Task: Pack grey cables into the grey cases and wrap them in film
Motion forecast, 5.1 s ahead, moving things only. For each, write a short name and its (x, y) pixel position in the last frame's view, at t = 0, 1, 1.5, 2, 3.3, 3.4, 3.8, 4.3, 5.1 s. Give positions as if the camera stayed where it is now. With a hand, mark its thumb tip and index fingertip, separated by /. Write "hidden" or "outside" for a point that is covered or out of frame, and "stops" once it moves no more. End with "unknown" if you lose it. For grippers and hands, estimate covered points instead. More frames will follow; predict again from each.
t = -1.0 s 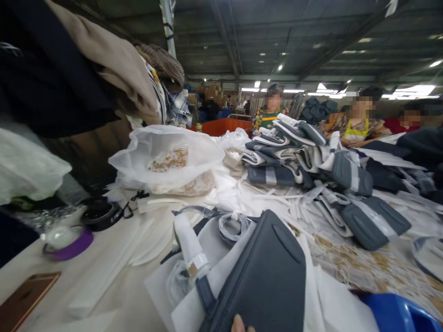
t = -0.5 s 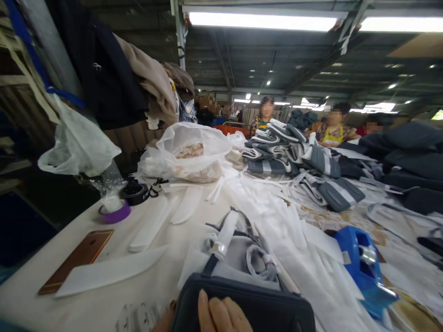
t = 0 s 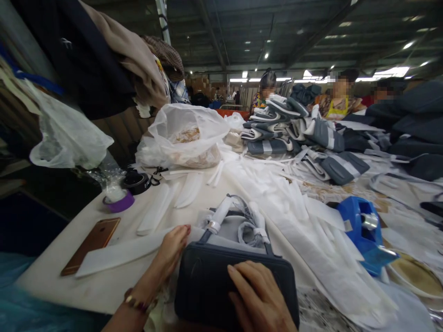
dark grey case: (234, 288) (243, 271) (245, 272) (242, 263) (243, 275) (242, 275) (241, 276) (246, 276) (245, 276)
left hand: (183, 222)/(190, 226) (214, 255)/(202, 247) unknown
right hand: (245, 286)/(233, 267) (269, 258)/(273, 249) (283, 268)/(265, 254) (270, 254)/(262, 252) (271, 257)/(267, 256) stops

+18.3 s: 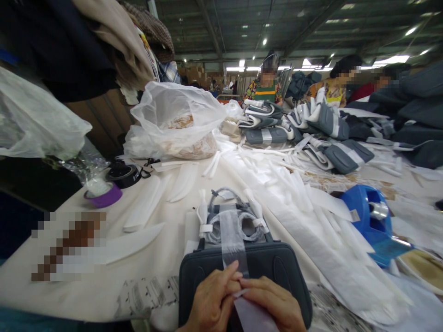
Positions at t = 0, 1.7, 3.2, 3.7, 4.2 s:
translucent film strip: (235, 263) (241, 293) (245, 314) (245, 322) (240, 275)
left hand: (236, 293)/(240, 264) (225, 275)/(243, 263) outside/(245, 264) outside/(245, 264) (235, 306)/(245, 263)
right hand: (251, 315)/(243, 298) outside unknown

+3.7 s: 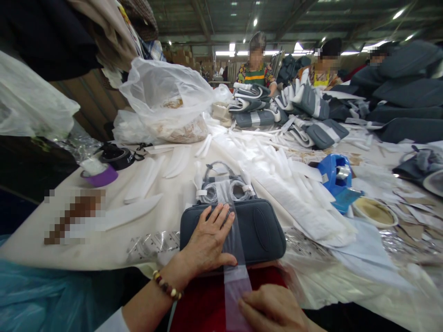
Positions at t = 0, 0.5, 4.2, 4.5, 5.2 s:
translucent film strip: (234, 254) (230, 222) hidden (231, 215) (228, 221)
left hand: (239, 264)/(234, 216) (226, 245)/(234, 215) unknown

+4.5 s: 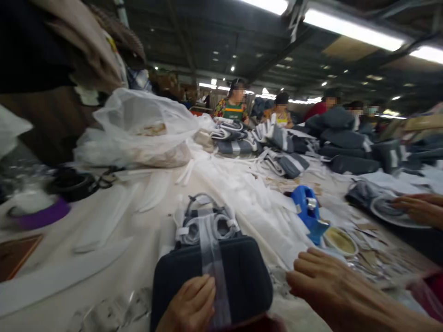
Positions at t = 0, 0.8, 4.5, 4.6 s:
translucent film strip: (213, 263) (209, 271) (212, 265) (211, 269)
left hand: (207, 309)/(216, 298) (206, 307)/(214, 299) (205, 314)/(220, 299) (201, 316)/(218, 297)
right hand: (307, 290)/(299, 312) (212, 261)/(213, 263) (300, 278)/(300, 299) (280, 308)/(282, 331)

